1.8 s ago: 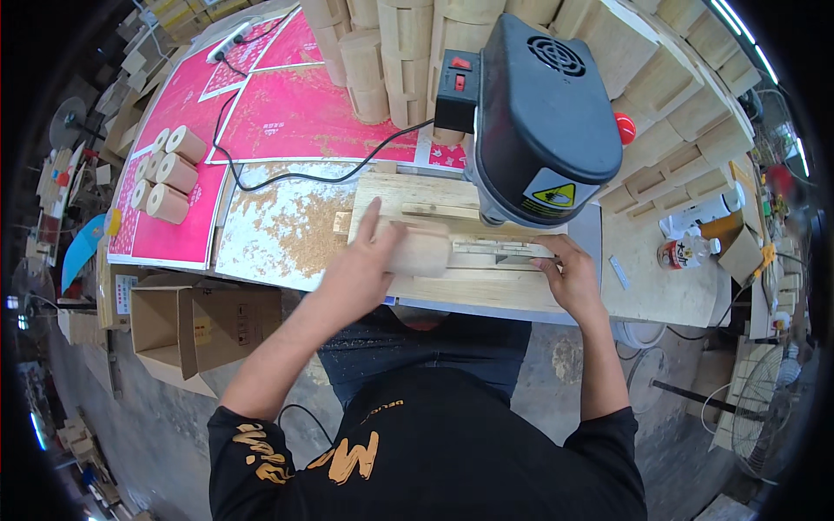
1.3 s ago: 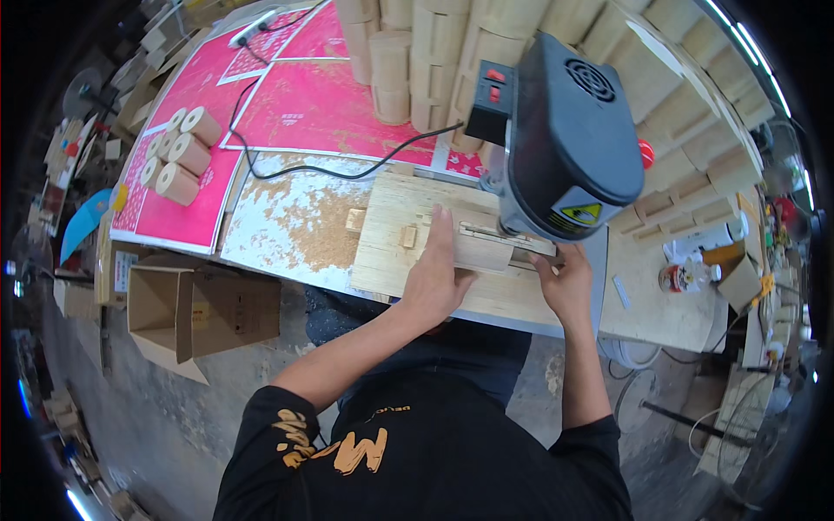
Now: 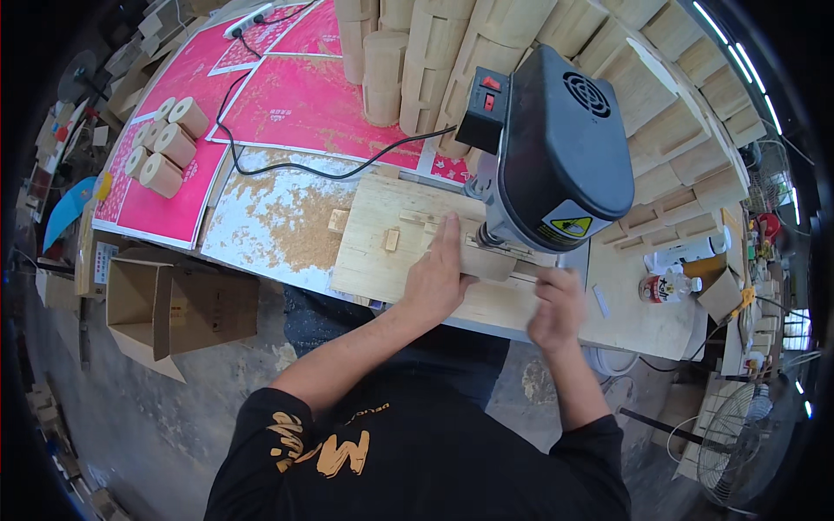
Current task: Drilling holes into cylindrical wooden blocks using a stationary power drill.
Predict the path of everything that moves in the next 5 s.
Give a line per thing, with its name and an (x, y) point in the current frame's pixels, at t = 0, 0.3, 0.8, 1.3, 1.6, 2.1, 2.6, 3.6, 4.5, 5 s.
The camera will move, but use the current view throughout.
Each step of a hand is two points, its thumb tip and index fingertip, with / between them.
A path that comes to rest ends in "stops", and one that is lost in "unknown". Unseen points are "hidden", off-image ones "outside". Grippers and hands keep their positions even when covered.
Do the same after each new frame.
cylindrical wooden block: (483, 255) (480, 250) (382, 287) (426, 256) (459, 248) (456, 245) (459, 247) (469, 257) (174, 174) (174, 174)
cylindrical wooden block: hidden hidden hidden hidden hidden hidden hidden outside outside (366, 78)
wooden sliding jig: (525, 267) (524, 261) (471, 289) (495, 267) (509, 258) (508, 259) (511, 260) (526, 270) (483, 271) (479, 268)
drill press feed lever with red knob: (553, 294) (625, 241) (635, 165) (635, 165) (635, 165) (627, 166) (582, 303) (632, 167) stops
left hand: (471, 277)/(444, 213) (469, 269)/(454, 201) (362, 318)/(368, 258) (392, 282)/(412, 240) (456, 275)/(416, 208) (446, 270)/(411, 205) (451, 274)/(418, 211) (459, 283)/(454, 220) (378, 43)/(338, 12) (353, 125)/(336, 66)
right hand: (550, 275)/(548, 272) (592, 221)/(592, 212) (521, 292)/(519, 273) (536, 277)/(538, 258) (522, 267)/(533, 242) (646, 167)/(611, 154) (584, 262)/(575, 252) (560, 254)/(568, 223) (532, 291)/(536, 273) (524, 290)/(528, 272)

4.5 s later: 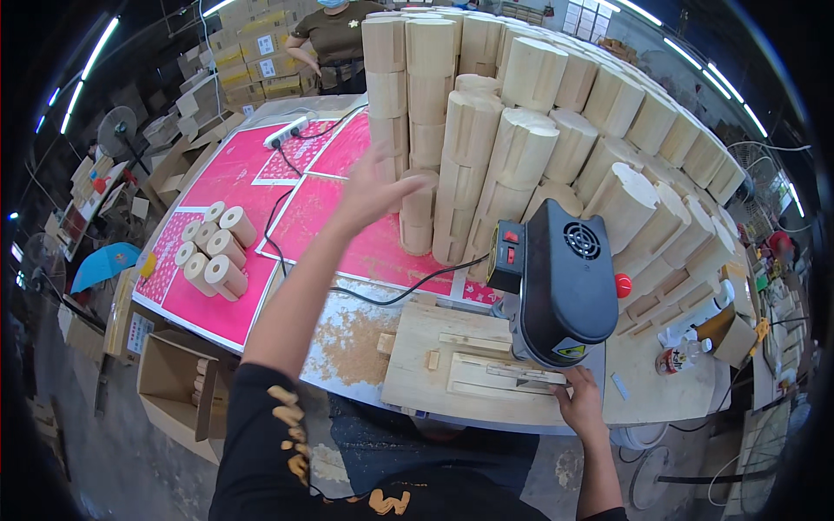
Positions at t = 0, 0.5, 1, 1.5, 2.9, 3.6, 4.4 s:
cylindrical wooden block: (472, 128) (411, 227) (462, 372) (489, 363) (509, 362) (436, 374) (488, 360)
wooden sliding jig: (511, 378) (508, 376) (514, 376) (531, 367) (544, 368) (515, 384) (530, 365)
drill press feed lever with red knob: (622, 285) (622, 285) (622, 285) (622, 285) (565, 389) (626, 274) (626, 274)
left hand: (412, 182)/(374, 146) (399, 263)/(384, 212) (440, 393)/(449, 352) (480, 384)/(453, 338) (496, 383)/(476, 333) (420, 399)/(423, 355) (480, 384)/(451, 330)
right hand: (555, 389)/(557, 373) (548, 389)/(550, 373) (544, 385)/(547, 367) (542, 373)/(552, 347) (553, 385)/(554, 379) (549, 388)/(550, 370) (541, 371)/(550, 349)

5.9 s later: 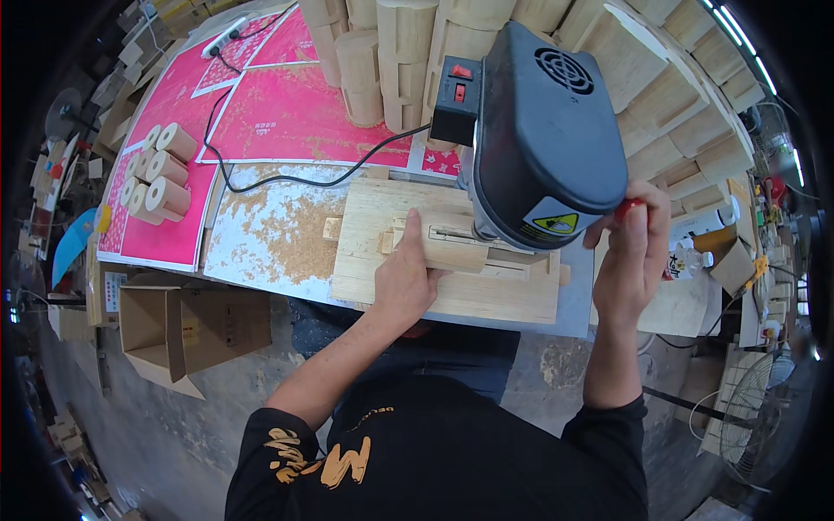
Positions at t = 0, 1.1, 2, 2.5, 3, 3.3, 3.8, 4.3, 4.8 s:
cylindrical wooden block: (456, 244) (464, 264) (416, 246) (421, 249) (421, 251) (455, 262) (454, 246) (455, 245) (471, 250)
drill press feed lever with red knob: (629, 211) (627, 145) (627, 145) (627, 145) (627, 145) (627, 145) (627, 145) (608, 255) (627, 191)
left hand: (442, 270)/(404, 210) (449, 295)/(433, 227) (389, 277)/(397, 240) (390, 273)/(405, 241) (393, 269)/(409, 243) (430, 282)/(439, 238) (459, 273)/(413, 212) (448, 272)/(407, 213) (463, 274)/(425, 214)
right hand: (636, 196)/(611, 175) (542, 228)/(547, 203) (534, 265)/(535, 244) (537, 269)/(537, 249) (537, 276)/(538, 256) (536, 271)/(537, 249) (521, 248)/(534, 233) (617, 227)/(583, 227) (627, 189)/(602, 178)

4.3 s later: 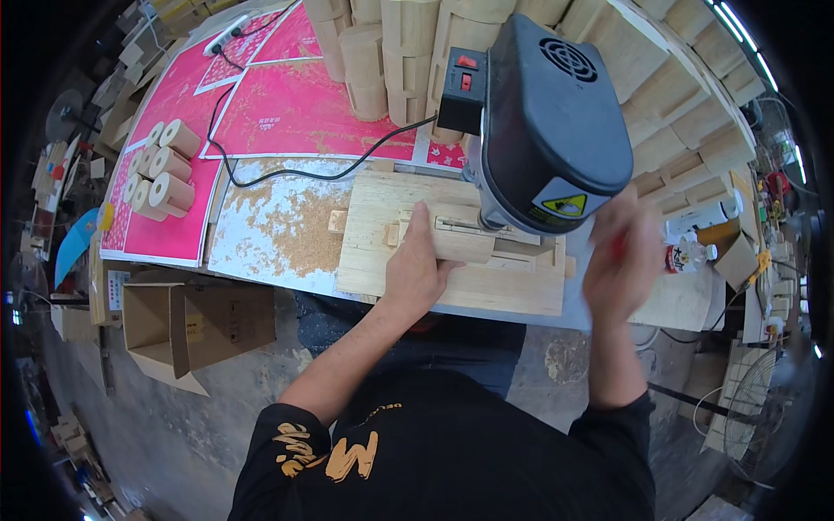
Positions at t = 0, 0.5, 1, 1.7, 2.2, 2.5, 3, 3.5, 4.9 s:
cylindrical wooden block: (464, 236) (479, 241) (479, 238) (339, 227) (123, 165) (135, 152) stops
cylindrical wooden block: (362, 55) (362, 55) (362, 55) (362, 55) (362, 55) (362, 55) (367, 53) (370, 190) (461, 233)
wooden sliding jig: (517, 246) (529, 247) (522, 247) (501, 248) (503, 254) (503, 260) (486, 261) (484, 261) (514, 245)
drill press feed lever with red knob: (619, 245) (638, 181) (558, 276) (636, 135) stops
left hand: (455, 264)/(414, 204) (471, 266)/(433, 205) (472, 261)/(445, 197) (348, 253)/(319, 189) (131, 153)/(108, 155) (142, 150)/(122, 145) (381, 66)/(352, 35) (361, 220)/(364, 152) (459, 263)/(418, 196)
right hand: (627, 218)/(592, 218) (637, 180)/(612, 169) (542, 265)/(548, 253) (549, 265)/(551, 241) (559, 273)/(559, 250) (555, 278)/(560, 255) (542, 278)/(545, 260) (538, 274)/(540, 251) (534, 255)/(547, 224)

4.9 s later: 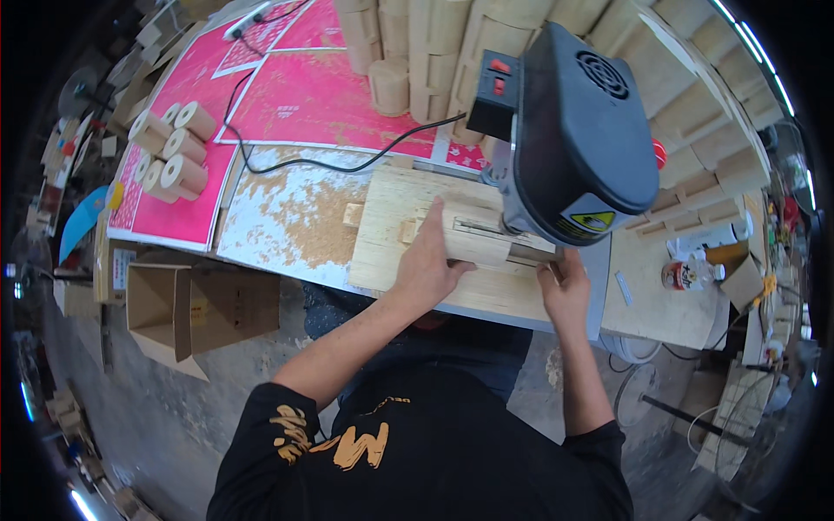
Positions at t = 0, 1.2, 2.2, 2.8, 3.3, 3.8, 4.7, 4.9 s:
cylindrical wooden block: (477, 236) (507, 243) (431, 257) (481, 237) (479, 237) (478, 237) (493, 251) (463, 270)
wooden sliding jig: (528, 251) (545, 255) (508, 262) (528, 251) (532, 253) (531, 248) (544, 258) (519, 275)
drill press feed lever with red knob: (658, 155) (568, 285) (654, 155) (654, 155) (604, 294) (590, 293) (633, 144) (651, 152)
left hand: (472, 266)/(437, 196) (493, 271)/(462, 204) (389, 276)/(413, 230) (468, 268)/(431, 201) (465, 264)/(429, 198) (468, 263)/(433, 198) (475, 280)/(461, 215) (438, 302)/(435, 239)
right hand: (547, 263)/(561, 233) (551, 277)/(554, 276) (546, 272)/(549, 251) (541, 257)/(552, 231) (584, 276)/(582, 253) (574, 272)/(584, 257) (639, 159)/(617, 148) (541, 269)/(544, 248)

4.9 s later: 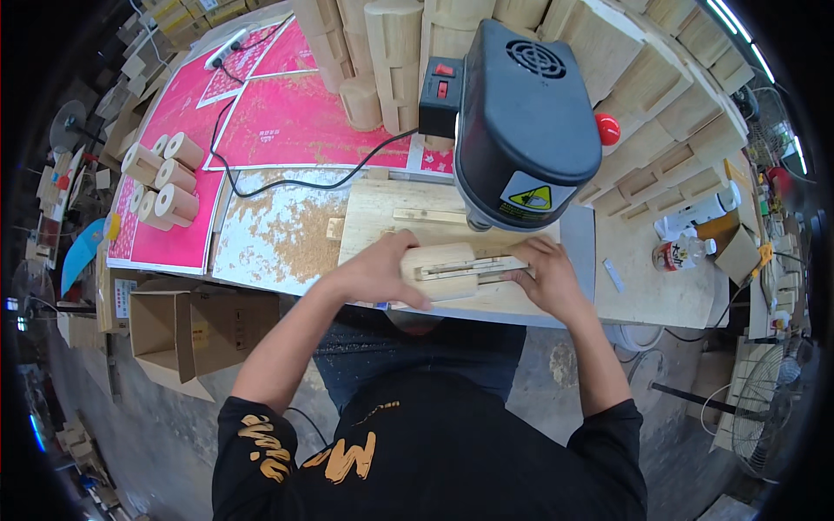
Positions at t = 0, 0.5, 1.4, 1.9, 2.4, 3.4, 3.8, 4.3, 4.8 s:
cylindrical wooden block: (439, 271) (412, 259) (454, 238) (455, 238) (474, 242) (388, 280) (373, 266) (116, 210) (120, 183)
wooden sliding jig: (496, 270) (488, 259) (506, 244) (506, 246) (523, 250) (478, 278) (465, 265) (476, 262) (496, 263)
drill press feed lever with red knob: (607, 130) (607, 130) (607, 130) (553, 282) (600, 204) (593, 121) (593, 121) (593, 121) hidden
left hand: (418, 305)/(412, 245) (381, 287)/(392, 244) (446, 267)/(403, 202) (446, 267)/(404, 201) (466, 271)/(430, 206) (375, 315)/(373, 257) (355, 293)/(360, 255) (123, 200)/(94, 205) (123, 172)/(101, 181)
right hand: (518, 261)/(518, 240) (521, 263)/(523, 241) (538, 232)/(538, 197) (536, 263)/(540, 266) (591, 196)/(572, 197) (521, 283)/(521, 262) (509, 270)/(512, 249) (532, 275)/(532, 252) (543, 280)/(551, 264)

